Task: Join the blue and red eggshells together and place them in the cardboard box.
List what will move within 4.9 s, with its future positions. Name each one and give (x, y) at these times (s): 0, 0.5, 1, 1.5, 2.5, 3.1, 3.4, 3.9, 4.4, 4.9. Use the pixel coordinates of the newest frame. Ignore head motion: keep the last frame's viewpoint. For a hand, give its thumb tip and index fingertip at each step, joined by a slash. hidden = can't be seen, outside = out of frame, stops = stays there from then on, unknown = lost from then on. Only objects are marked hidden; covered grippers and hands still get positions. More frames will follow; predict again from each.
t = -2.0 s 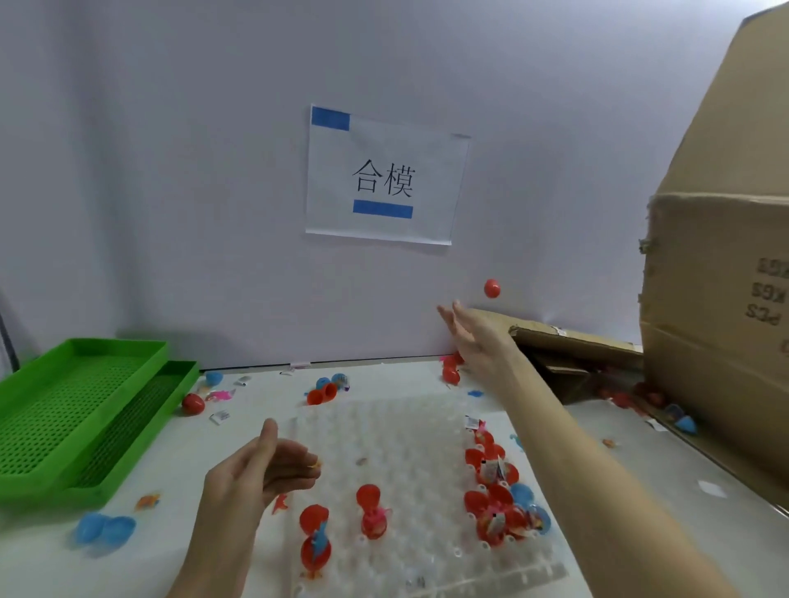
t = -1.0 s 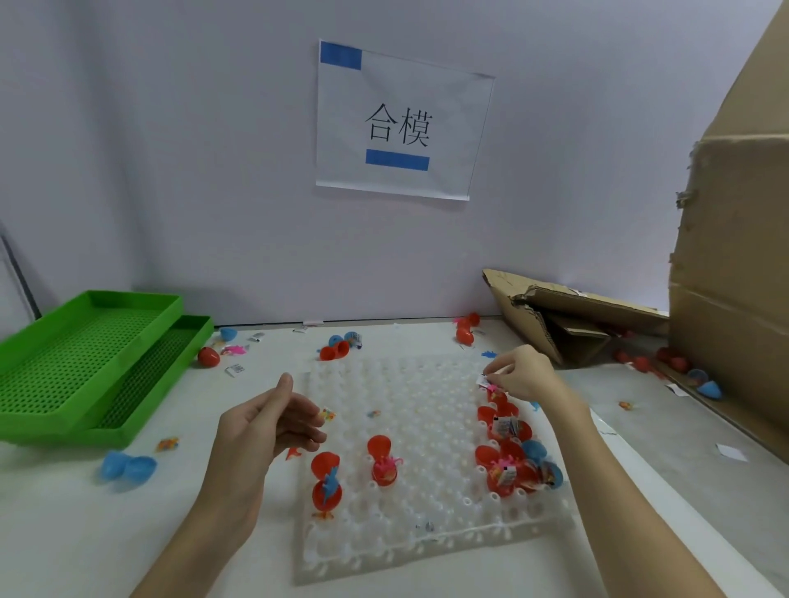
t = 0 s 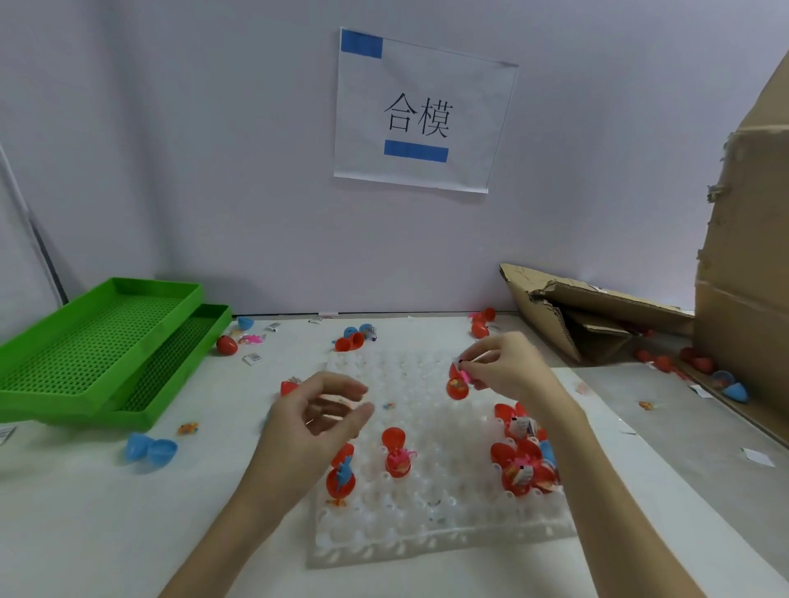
red plastic eggshell with pink toy: (457, 383) (386, 419) (386, 417) (384, 419) (364, 403) (365, 404) (363, 396) (357, 400) (364, 396) (360, 401)
small white paper slip: (457, 365) hidden hidden hidden (367, 391) (371, 391) (377, 395) (386, 401) (383, 399) (359, 397)
left hand: (369, 407)/(363, 394) (388, 428)/(387, 409) (385, 420)/(379, 411) (384, 436)/(384, 390) (368, 417)/(359, 405) (372, 414)/(368, 394) (366, 410)/(362, 383) (354, 399)/(347, 394) (363, 413)/(356, 407) (368, 419)/(361, 405)
right hand: (459, 365)/(459, 364) (399, 407)/(394, 412) (401, 407)/(395, 413) (400, 408)/(394, 409) (382, 385)/(387, 381) (374, 396)/(375, 384) (373, 398)/(364, 398) (424, 384)/(407, 380) (391, 392)/(385, 390) (380, 392)/(375, 389)

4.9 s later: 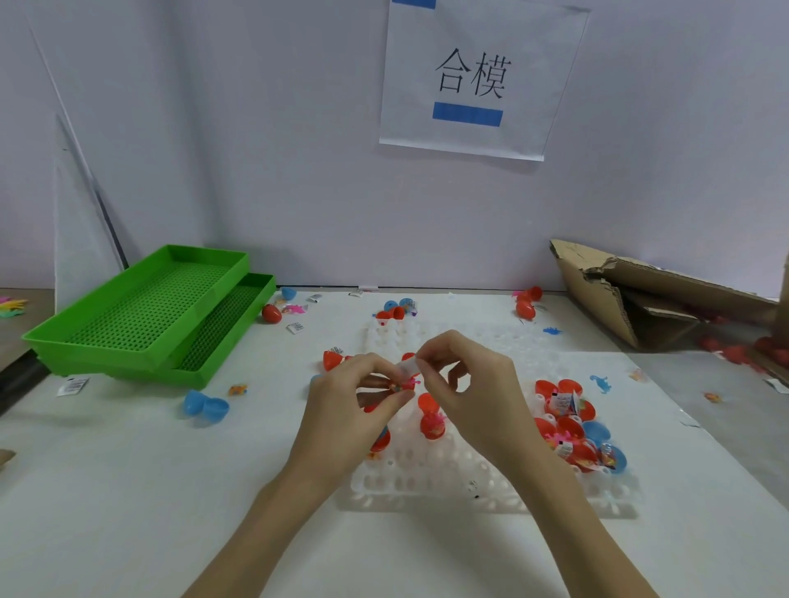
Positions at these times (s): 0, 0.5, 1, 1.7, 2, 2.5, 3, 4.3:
red plastic eggshell with pink toy: (407, 372) (407, 370) (412, 367) (404, 368) (408, 366) (394, 375) (409, 358) (396, 360)
small white paper slip: (408, 367) (401, 382) (406, 377) hidden hidden hidden hidden hidden
left hand: (413, 391)/(406, 377) (412, 391)/(404, 361) (418, 385)/(404, 374) (408, 379)/(400, 368) (390, 371)/(401, 356) (386, 376)/(386, 370) (413, 372)/(406, 351) (404, 376)/(396, 338)
right hand: (426, 365)/(421, 361) (416, 380)/(402, 381) (443, 357)/(428, 356) (413, 359)/(403, 338) (422, 351)/(414, 338) (399, 366)/(398, 351) (422, 348)/(418, 335) (411, 357)/(407, 344)

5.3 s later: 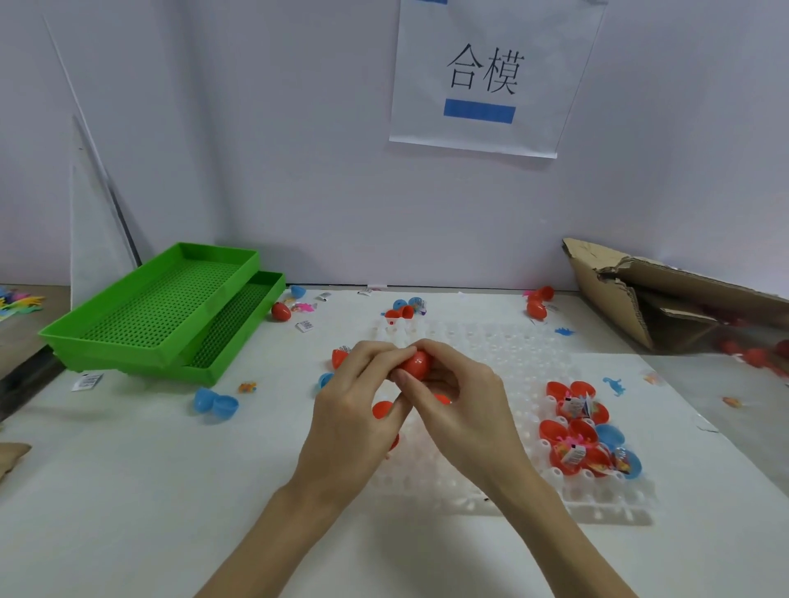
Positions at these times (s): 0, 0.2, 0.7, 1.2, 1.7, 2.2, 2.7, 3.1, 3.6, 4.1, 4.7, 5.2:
red plastic eggshell with pink toy: (415, 365) (416, 369) (449, 321) (709, 253) hidden hidden hidden hidden hidden hidden hidden hidden
red plastic eggshell with pink toy: (562, 398) (562, 398) (562, 398) (562, 398) (569, 399) (461, 377) (435, 369) (421, 367) (406, 366) (415, 357) (427, 369) (429, 373)
left hand: (413, 386)/(407, 346) (406, 406)/(412, 353) (419, 379)/(388, 315) (403, 378)/(397, 376) (403, 385)/(395, 388) (461, 430)/(443, 380) (426, 389)/(423, 370) (418, 379)/(421, 358) (404, 362)/(390, 348) (413, 370)/(409, 334) (413, 395)/(415, 352) (413, 404)/(420, 362)
right hand: (401, 372)/(398, 357) (397, 374)/(400, 354) (448, 307)/(435, 330) (524, 314)/(515, 312) (556, 378)/(547, 373) (476, 360)/(480, 366) (456, 353)/(455, 349) (429, 365)/(426, 350) (415, 363)/(411, 349) (428, 351)/(417, 346) (404, 372)/(411, 373) (414, 376)/(415, 397)

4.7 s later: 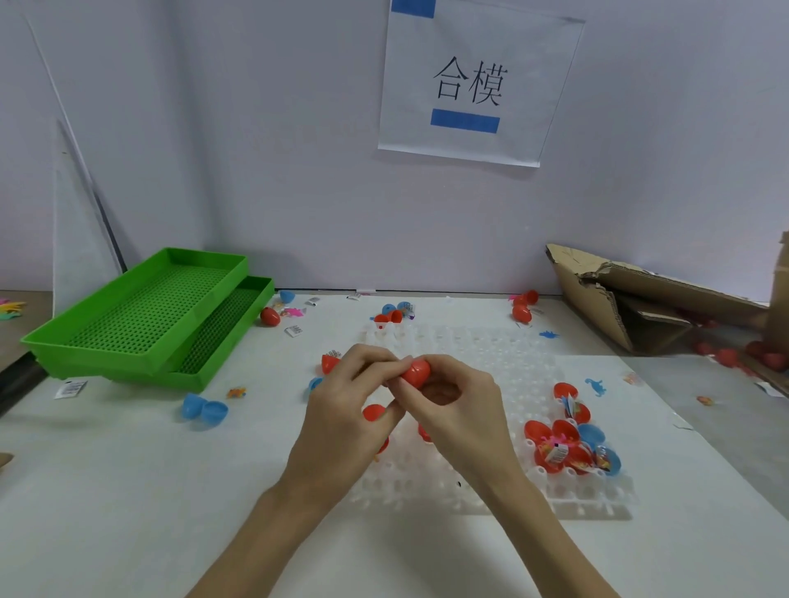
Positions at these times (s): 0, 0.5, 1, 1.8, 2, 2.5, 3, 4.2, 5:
red plastic eggshell with pink toy: (415, 372) (418, 376) (414, 380) (602, 231) (655, 264) hidden hidden hidden hidden
red plastic eggshell with toy: (572, 402) (572, 402) (572, 402) (572, 402) (572, 402) (569, 378) (423, 387) (401, 363) (399, 359)
left hand: (403, 398)/(404, 356) (402, 407)/(409, 366) (412, 411)/(407, 370) (412, 379)/(395, 361) (407, 396)/(397, 390) (407, 402)/(402, 397) (430, 400)/(412, 380) (390, 370)/(395, 353) (402, 375)/(392, 340)
right hand: (393, 376)/(401, 376) (403, 379)/(404, 400) (394, 383)/(399, 400) (531, 271)/(530, 270) (544, 355)/(533, 356) (561, 360)/(556, 354) (434, 380)/(434, 395) (414, 356)/(411, 343) (419, 351)/(406, 344)

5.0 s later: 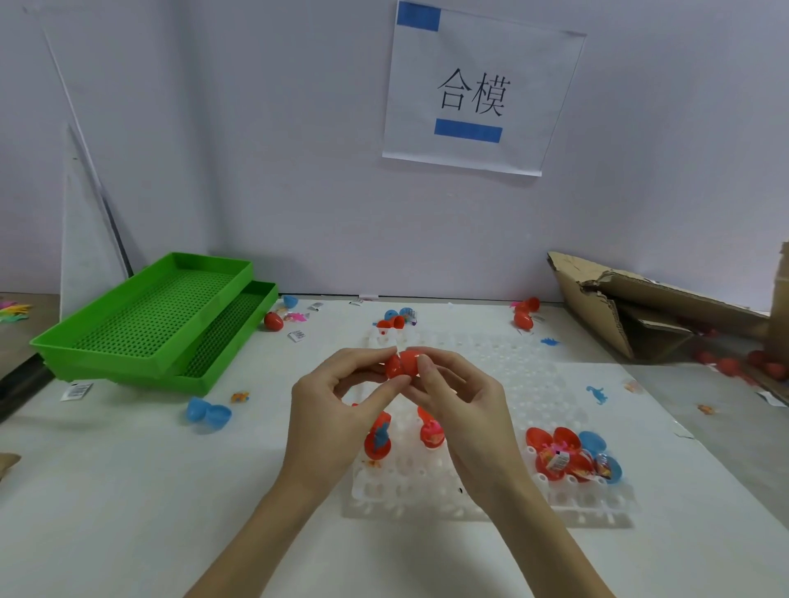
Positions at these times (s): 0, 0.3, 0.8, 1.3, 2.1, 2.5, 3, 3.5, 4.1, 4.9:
red plastic eggshell with toy: (403, 365) (403, 367) (417, 384) (419, 388) (423, 381) (417, 385) (453, 330) (656, 266) hidden hidden
red plastic eggshell with paper slip: (546, 451) (546, 451) (546, 451) (546, 451) (546, 451) (546, 451) (546, 451) (546, 451) (539, 423) (413, 387)
left hand: (405, 381)/(395, 346) (407, 384)/(399, 344) (405, 414)/(415, 371) (407, 418)/(411, 375) (411, 408)/(409, 369) (406, 418)/(407, 376) (430, 397)/(394, 333) (411, 384)/(399, 380) (415, 406)/(407, 403) (411, 386)/(402, 380)
right hand: (422, 358)/(409, 350) (420, 360)/(407, 353) (398, 391)/(397, 386) (407, 390)/(401, 398) (402, 385)/(401, 380) (399, 388)/(391, 381) (429, 331)/(428, 349) (520, 340)/(516, 342) (530, 400)/(524, 398) (432, 363)/(431, 362)

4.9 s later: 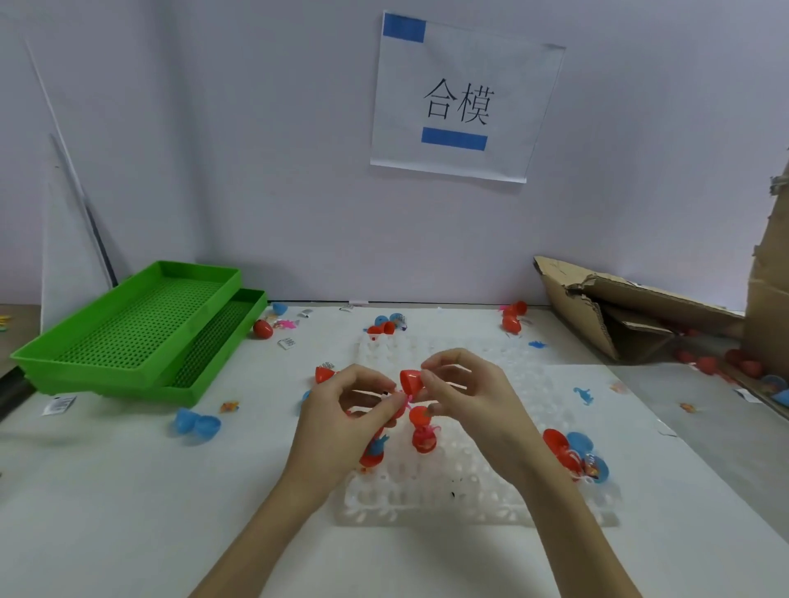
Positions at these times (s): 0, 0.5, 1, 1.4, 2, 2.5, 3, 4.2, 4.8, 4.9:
red plastic eggshell with paper slip: (404, 393) (386, 384) (394, 380) (386, 388) (386, 378) (392, 369) (385, 370) (392, 367) (378, 371) (386, 365)
left hand: (403, 391)/(393, 386) (382, 377)/(377, 370) (385, 381)/(379, 368) (380, 376)/(382, 374) (371, 367)/(377, 364) (395, 384)/(383, 353) (390, 386)/(378, 358) (388, 379)/(387, 353) (375, 372)/(370, 353) (381, 372)/(380, 346)
right hand: (423, 369)/(421, 367) (401, 373)/(391, 365) (403, 368)/(396, 359) (401, 368)/(391, 365) (402, 364)/(394, 355) (412, 359)/(399, 344) (405, 362)/(391, 344) (402, 366)/(396, 349) (392, 373)/(388, 355) (400, 366)/(395, 348)

